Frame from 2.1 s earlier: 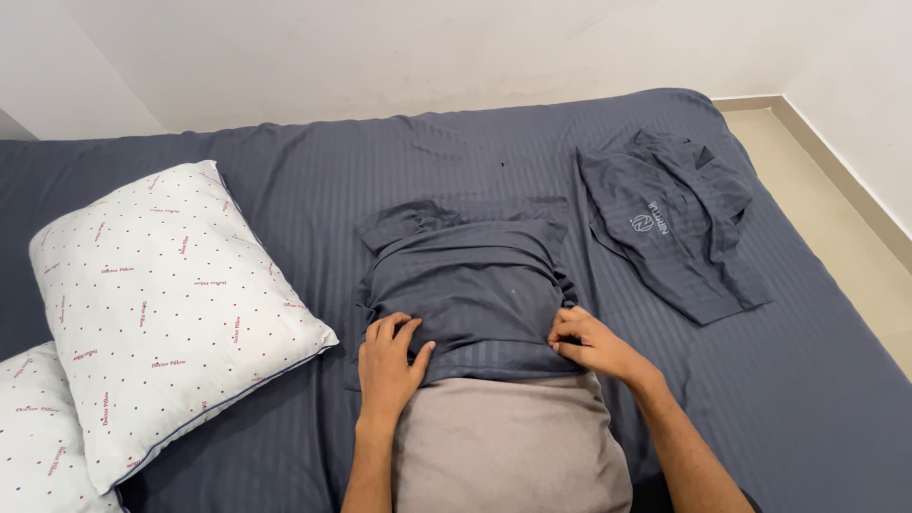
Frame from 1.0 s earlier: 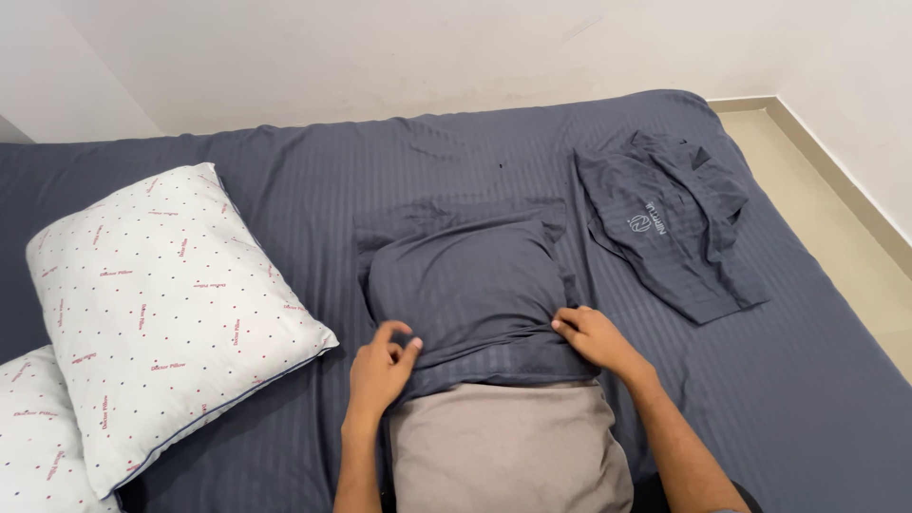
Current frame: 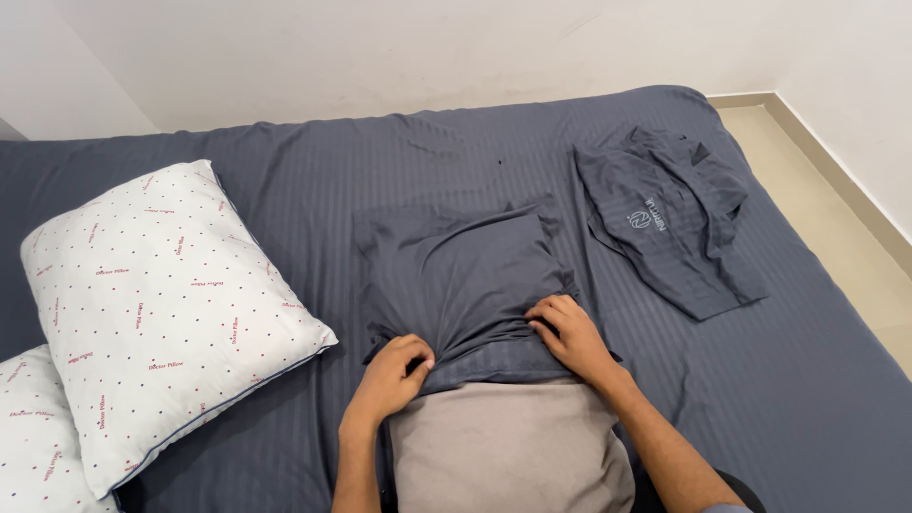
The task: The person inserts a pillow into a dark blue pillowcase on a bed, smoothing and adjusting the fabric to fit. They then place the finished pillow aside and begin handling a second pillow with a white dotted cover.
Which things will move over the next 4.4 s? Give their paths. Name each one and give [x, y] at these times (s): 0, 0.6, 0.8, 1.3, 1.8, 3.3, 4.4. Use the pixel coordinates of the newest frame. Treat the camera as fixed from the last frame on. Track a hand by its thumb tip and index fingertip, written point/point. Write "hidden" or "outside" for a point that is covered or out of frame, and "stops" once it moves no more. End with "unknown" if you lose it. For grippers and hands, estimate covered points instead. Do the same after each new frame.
left hand: [431, 364]/[430, 361] [412, 341]/[403, 347] [410, 347]/[397, 366] [428, 350]/[413, 352] [440, 363]/[431, 349] [392, 335]/[382, 339] [435, 372]/[433, 369]
right hand: [532, 325]/[530, 316] [541, 321]/[546, 321] [546, 315]/[559, 319] [536, 328]/[548, 330] [520, 336]/[521, 333] [516, 345]/[522, 347] [524, 340]/[527, 336]

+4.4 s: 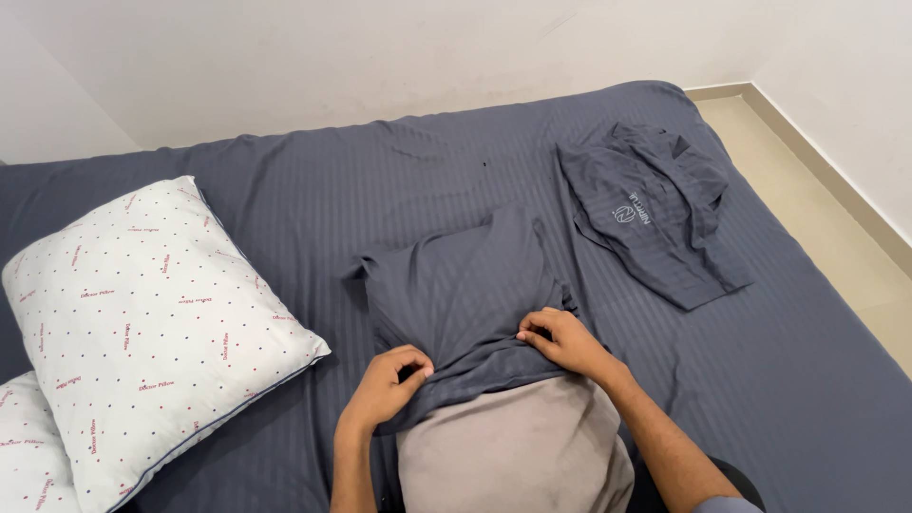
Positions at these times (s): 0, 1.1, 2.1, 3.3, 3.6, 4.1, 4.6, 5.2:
left hand: [430, 372]/[429, 370] [387, 349]/[385, 352] [426, 367]/[426, 365] [451, 380]/[448, 379] [390, 337]/[384, 336] [385, 343]/[382, 349] [390, 375]/[384, 372] [404, 386]/[408, 381]
right hand: [518, 336]/[521, 332] [562, 312]/[568, 316] [524, 352]/[527, 342] [510, 343]/[512, 338] [518, 348]/[522, 351] [510, 345]/[513, 343] stops

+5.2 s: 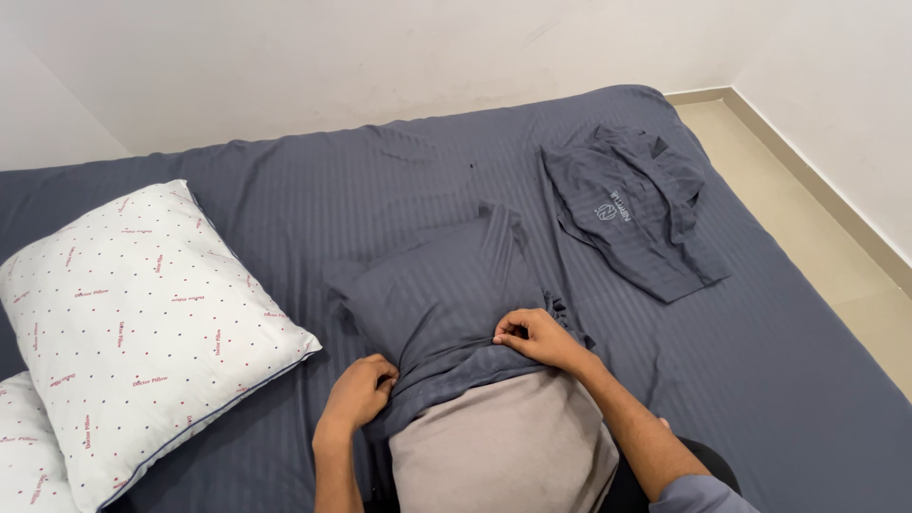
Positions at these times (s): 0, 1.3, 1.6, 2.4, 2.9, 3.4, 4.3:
left hand: [391, 380]/[395, 376] [431, 349]/[419, 360] [419, 347]/[407, 356] [369, 331]/[360, 333] [390, 367]/[386, 370] [388, 357]/[386, 353] [411, 367]/[412, 366]
right hand: [494, 341]/[498, 339] [540, 304]/[542, 303] [552, 330]/[552, 325] [509, 363]/[509, 363] [500, 351]/[507, 351] [507, 359]/[508, 358] [536, 299]/[537, 296]

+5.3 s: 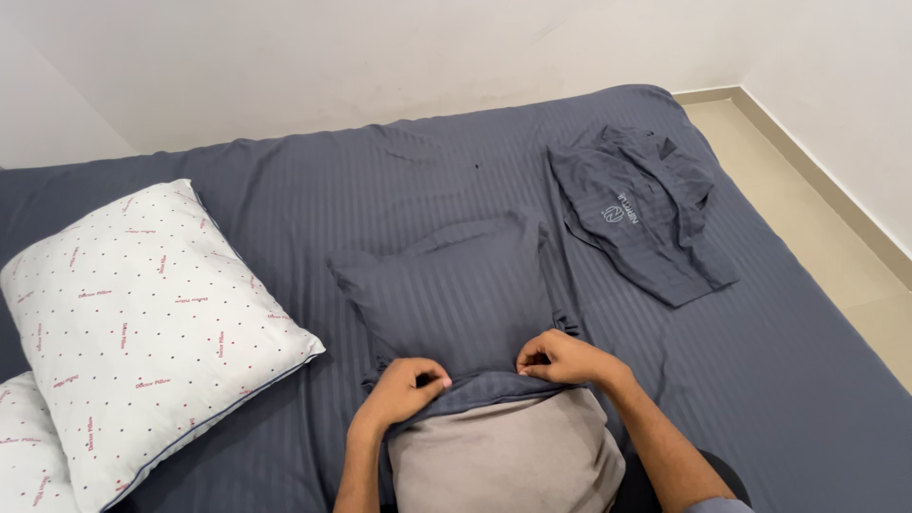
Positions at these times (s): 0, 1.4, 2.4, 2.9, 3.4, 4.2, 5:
dark blue striped pillowcase: [456, 312] [457, 310] [471, 317] [458, 315] [513, 217] [460, 252] [462, 258]
beige pillow: [502, 452] [496, 443] [522, 462] [526, 445] [538, 402] [477, 382] [502, 389]
left hand: [449, 382]/[447, 383] [378, 371]/[367, 375] [495, 370]/[482, 338] [551, 338]/[515, 294] [472, 299]/[460, 267] [394, 330]/[365, 318] [405, 321]/[406, 317]
right hand: [521, 375]/[520, 374] [567, 324]/[564, 322] [543, 336]/[566, 317] [588, 281]/[536, 289] [587, 283]/[566, 280] [540, 306]/[550, 296] [559, 302]/[569, 311]

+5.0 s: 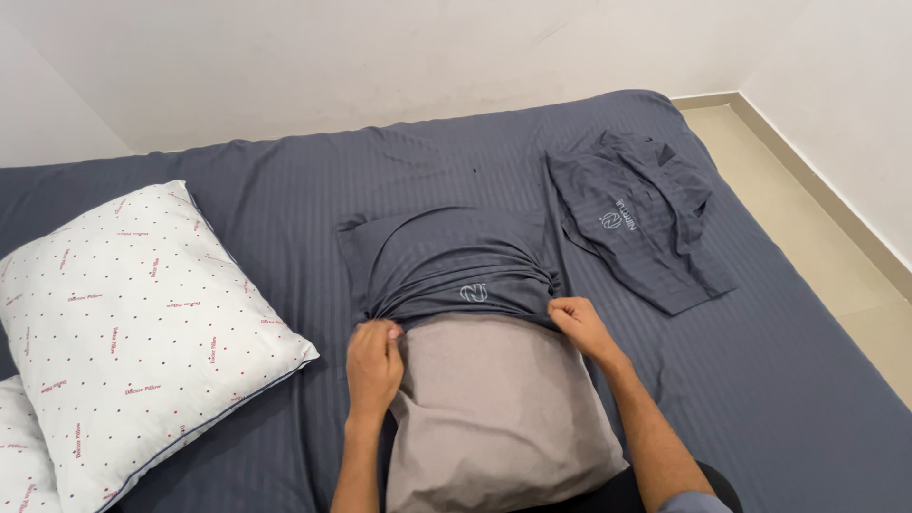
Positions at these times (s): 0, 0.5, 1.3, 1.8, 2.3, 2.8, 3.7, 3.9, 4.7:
dark blue striped pillowcase: [453, 266] [449, 271] [449, 291] [441, 297] [441, 300] [440, 300] [445, 301] [444, 306] [415, 303]
beige pillow: [492, 399] [493, 409] [497, 429] [500, 435] [499, 436] [494, 437] [499, 436] [499, 444] [486, 436]
left hand: [394, 330]/[395, 325] [394, 331]/[396, 331] [413, 346]/[409, 345] [426, 350]/[415, 351] [437, 356]/[417, 379] [432, 342]/[416, 368] [400, 330]/[400, 329] [408, 332]/[409, 330] [446, 363]/[433, 372]
right hand: [551, 311]/[561, 320] [540, 321]/[551, 329] [542, 308]/[546, 305] [520, 315]/[524, 310] [512, 338]/[516, 320] [508, 326]/[511, 327] [511, 328]/[520, 336] [506, 338]/[536, 349] [396, 216]/[392, 196]

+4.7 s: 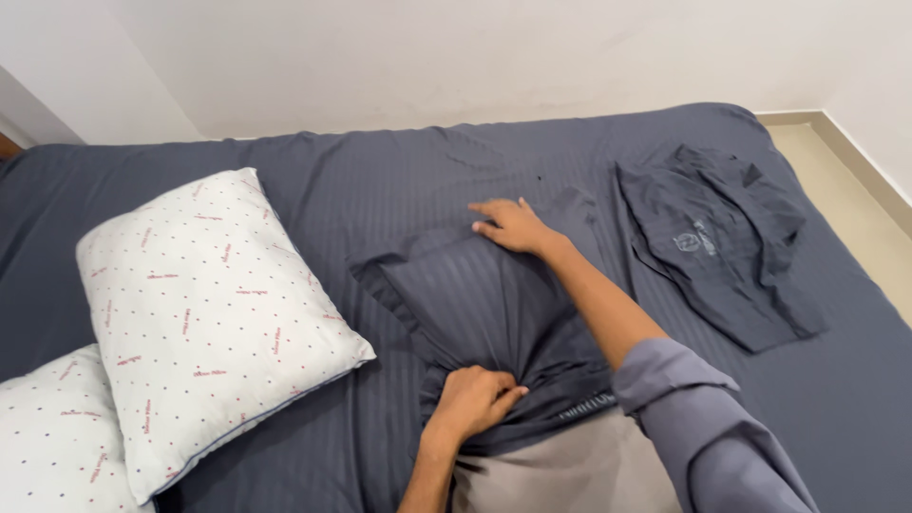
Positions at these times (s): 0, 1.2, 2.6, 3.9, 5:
dark blue striped pillowcase: [492, 321] [508, 319] [512, 319] [527, 331] [526, 332]
beige pillow: [563, 473] [572, 471] [567, 464] [584, 496] [578, 484]
left hand: [525, 389]/[508, 396] [527, 374]/[514, 376] [453, 344]/[442, 344] [510, 398]/[497, 408] [486, 389]/[467, 399]
right hand: [475, 227]/[472, 206] [581, 358]/[583, 350] [628, 347]/[632, 351] [608, 386]/[616, 380] [621, 371]/[635, 386]

